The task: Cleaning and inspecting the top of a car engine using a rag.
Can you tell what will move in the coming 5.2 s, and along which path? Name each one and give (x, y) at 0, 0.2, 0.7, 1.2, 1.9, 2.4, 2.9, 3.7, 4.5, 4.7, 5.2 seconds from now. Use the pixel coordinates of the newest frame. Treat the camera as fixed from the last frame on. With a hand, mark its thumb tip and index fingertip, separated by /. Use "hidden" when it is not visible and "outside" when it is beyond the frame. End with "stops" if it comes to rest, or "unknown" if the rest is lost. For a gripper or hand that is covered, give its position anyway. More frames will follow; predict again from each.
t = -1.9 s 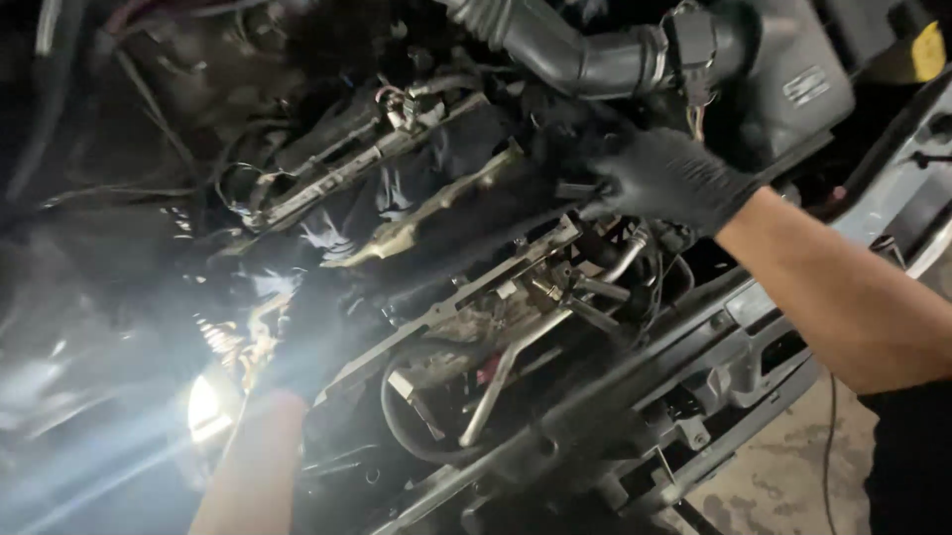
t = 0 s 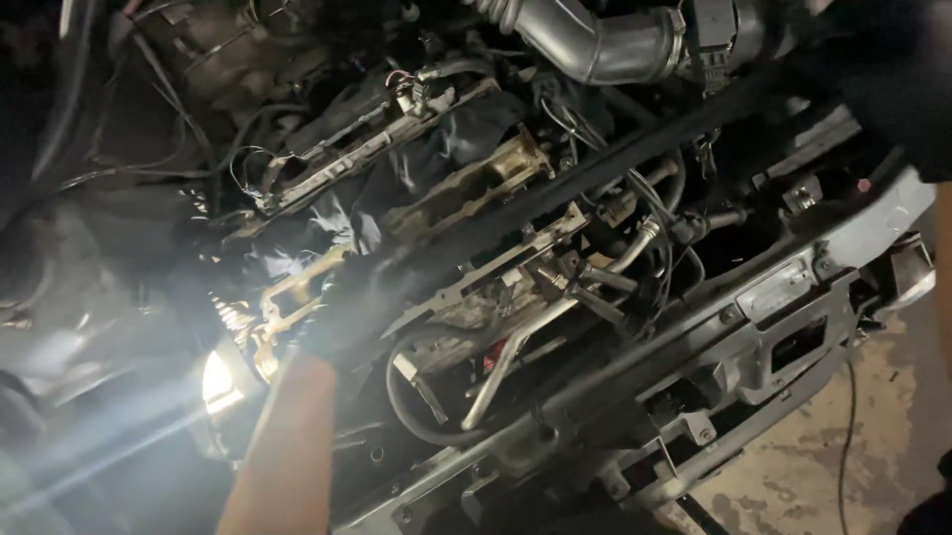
dark cloth rag: (550, 201) (493, 226) (445, 255) (475, 228) (476, 218) (483, 223) (489, 223) (435, 259) (446, 250) (446, 250) (444, 241)
flat gray scraper: hidden hidden (573, 147) (572, 181) (591, 165) (568, 202) (631, 142) (551, 154) (569, 177) (666, 126) (586, 164)
left hand: (411, 300)/(413, 255) (338, 307)/(346, 282) (310, 327)/(312, 311) (495, 210)/(476, 172) (469, 221)/(464, 159) (470, 267)/(484, 236) (478, 245)/(485, 210) (542, 248)/(503, 167) (549, 221)/(520, 178) (539, 228)/(535, 175) (533, 225)/(534, 191)

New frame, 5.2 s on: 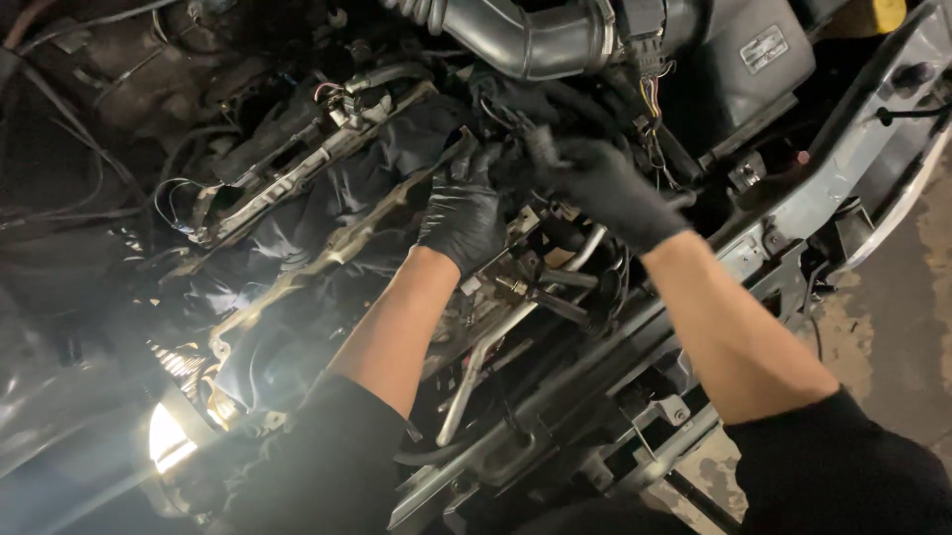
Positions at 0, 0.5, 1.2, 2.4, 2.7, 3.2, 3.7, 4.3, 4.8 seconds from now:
dark cloth rag: (405, 245) (437, 269) (506, 158) (506, 174) (501, 177) (500, 173) (512, 171) (496, 163) (502, 155)
flat gray scraper: (544, 152) (539, 179) (575, 274) (536, 221) (525, 232) (505, 227) (553, 202) (509, 211) (516, 208)
left hand: (496, 218)/(494, 183) (493, 242)/(500, 178) (467, 240)/(514, 213) (469, 243)/(509, 206) (484, 238)/(516, 205) (481, 230)/(523, 190) (477, 233)/(520, 191) (479, 220)/(523, 182) (488, 222)/(515, 192)
right hand: (545, 173)/(544, 162) (537, 187)/(526, 175) (559, 279)/(556, 248) (520, 233)/(545, 203) (537, 225)/(559, 195) (490, 223)/(500, 136) (548, 213)/(548, 186) (508, 222)/(530, 182) (518, 224)/(539, 188)

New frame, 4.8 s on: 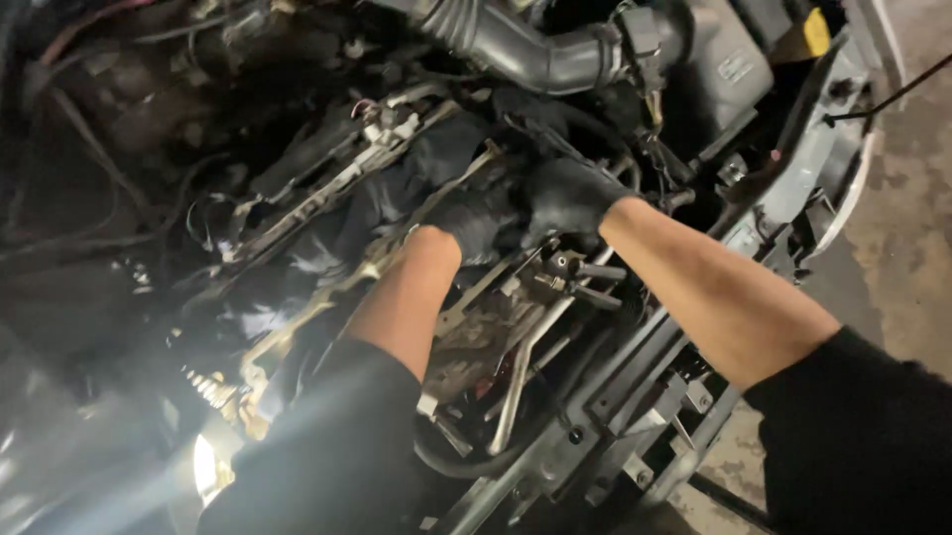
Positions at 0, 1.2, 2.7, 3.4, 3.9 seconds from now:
dark cloth rag: (518, 186) (536, 183) (538, 182) hidden hidden
flat gray scraper: (538, 230) (567, 216) (565, 213) (588, 205) (582, 211)
right hand: (543, 244)/(557, 213) (579, 213)/(584, 189) (587, 205)/(590, 190) (613, 171)/(605, 160) (611, 184)/(611, 166)

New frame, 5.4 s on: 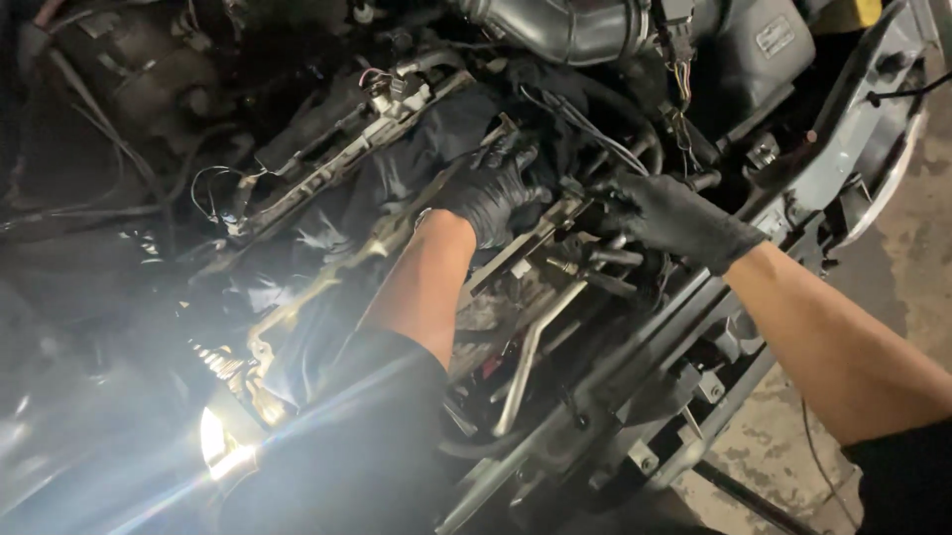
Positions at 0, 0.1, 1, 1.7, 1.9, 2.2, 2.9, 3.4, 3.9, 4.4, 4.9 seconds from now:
dark cloth rag: (547, 155) (546, 156) (543, 163) (540, 163) (538, 165) (536, 170) (536, 166) (527, 164) (528, 167) (544, 174) (545, 171)
flat gray scraper: (595, 196) (595, 199) (596, 201) (579, 184) (574, 190) (569, 196) (570, 199) (555, 207) (590, 159) (582, 200) (599, 188)
left hand: (500, 240)/(540, 198) (497, 240)/(538, 197) (494, 244)/(537, 200) (495, 247)/(531, 208) (497, 250)/(534, 207) (497, 244)/(535, 208) (490, 248)/(536, 209) (498, 223)/(541, 201) (498, 238)/(540, 207) (526, 224)/(543, 178) (497, 240)/(541, 210)
right hand: (612, 228)/(601, 198) (608, 225)/(600, 189) (606, 211)/(598, 198) (571, 198)/(563, 183) (572, 196)/(557, 186) (569, 191)/(561, 182) (582, 185)/(570, 183) (567, 191)/(563, 187) (575, 194)/(568, 182) (573, 204)/(557, 187) (583, 212)/(576, 196)

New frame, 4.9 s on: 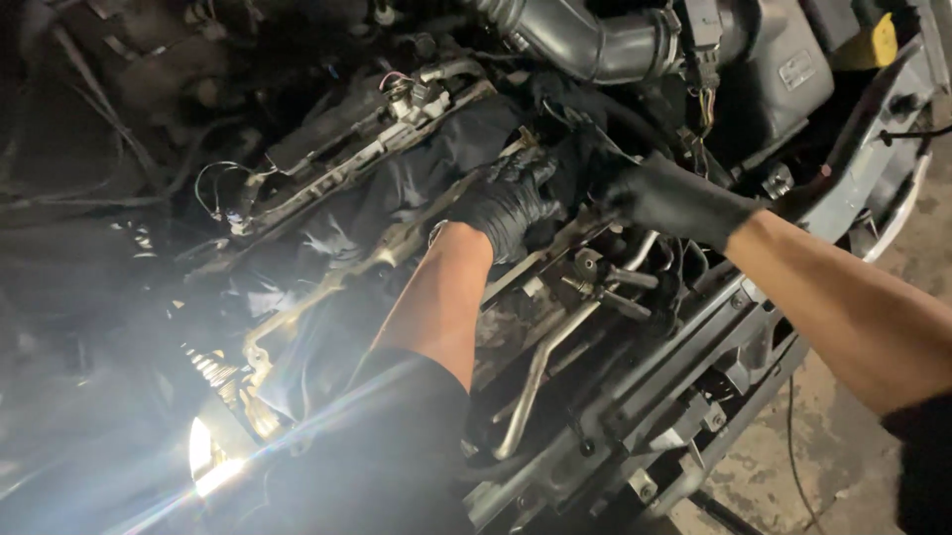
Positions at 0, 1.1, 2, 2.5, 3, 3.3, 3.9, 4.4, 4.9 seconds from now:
flat gray scraper: (622, 190) (635, 158) (630, 159) (632, 164) (634, 143) (630, 166) (656, 145) (588, 201) (598, 192)
left hand: (512, 238)/(559, 209) (511, 239)/(557, 206) (511, 246)/(553, 210) (528, 224)/(556, 180) (511, 239)/(553, 209) (514, 247)/(558, 208) (516, 237)/(558, 210) stops
right hand: (603, 214)/(596, 197) (594, 204)/(585, 194) (589, 195)/(582, 187) (593, 198)/(584, 191) (594, 196)/(586, 189) (595, 192)/(582, 186) (616, 189)/(610, 176) (586, 196)/(576, 173) (578, 216)/(574, 176)

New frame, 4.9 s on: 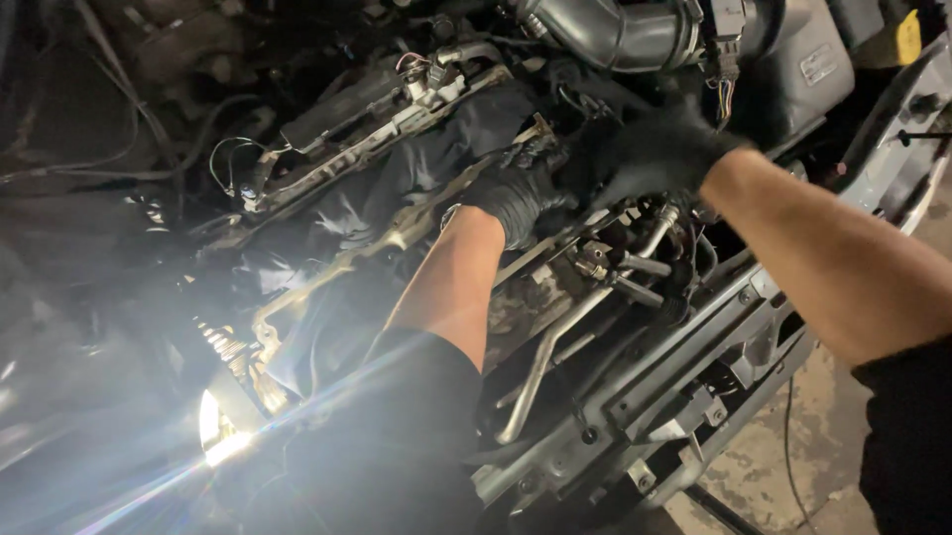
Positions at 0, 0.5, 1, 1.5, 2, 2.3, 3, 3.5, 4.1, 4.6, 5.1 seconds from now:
dark cloth rag: (574, 160) (560, 169) (559, 170) (585, 152) (579, 149) (579, 149) (523, 241) (444, 269) (541, 214) (554, 206) (560, 197)
flat gray scraper: (610, 193) (578, 219) (574, 224) (592, 213) (583, 215) (580, 217) (723, 268) (670, 293) (671, 301) (664, 304) (658, 304)
left hand: (521, 234)/(569, 205) (551, 211)/(578, 175) (554, 219)/(572, 152) (549, 213)/(572, 161) (531, 220)/(549, 186) (541, 205)/(557, 178) (516, 286)/(528, 197) (403, 354)/(386, 335) (529, 304)/(540, 259) (558, 303)/(562, 248) (549, 305)/(552, 248)
right hand: (589, 217)/(585, 177) (600, 209)/(595, 169) (558, 234)/(572, 176) (563, 244)/(609, 197) (572, 231)/(592, 197) (573, 240)/(598, 199) (744, 279)/(748, 282) (697, 298)/(707, 292) (684, 308)/(694, 311) (680, 308)/(695, 298) (671, 309)/(686, 290)

